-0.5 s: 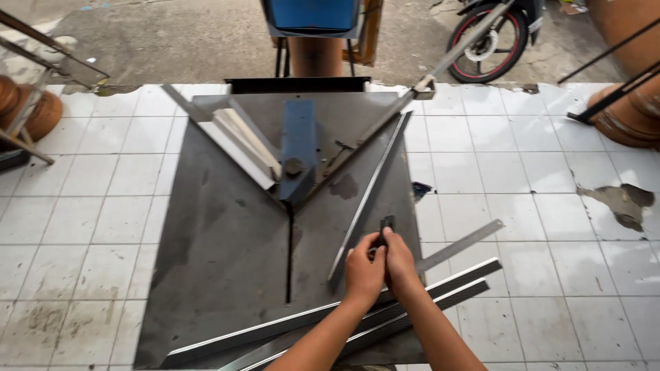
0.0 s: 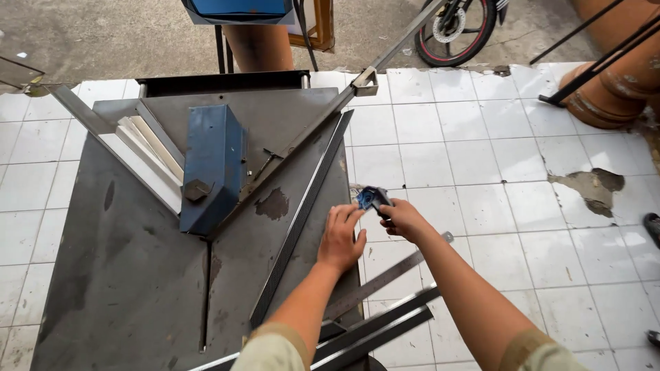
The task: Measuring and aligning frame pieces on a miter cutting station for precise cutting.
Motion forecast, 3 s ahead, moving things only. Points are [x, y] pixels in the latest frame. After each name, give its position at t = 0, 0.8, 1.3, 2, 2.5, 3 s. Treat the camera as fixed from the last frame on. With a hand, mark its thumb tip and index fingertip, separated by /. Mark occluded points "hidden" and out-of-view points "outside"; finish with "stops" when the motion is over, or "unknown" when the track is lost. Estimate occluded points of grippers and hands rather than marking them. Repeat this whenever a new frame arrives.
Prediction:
small black hand tool: [383, 209] [362, 203] hidden hidden hidden hidden
black frame molding with silver edge: [303, 216] [303, 216] [298, 240] outside [220, 364] [220, 346]
black frame molding with silver edge: [225, 364] [225, 364] [225, 364] [217, 355] [221, 348] [226, 328]
left hand: [363, 231]/[363, 212] [362, 244]/[363, 225] [266, 295]/[266, 278] outside outside outside/[176, 360]
right hand: [378, 207]/[382, 204] [351, 207]/[349, 198] [321, 258]/[313, 241] [315, 366]/[304, 346] [317, 354]/[304, 335] [326, 351]/[320, 326]

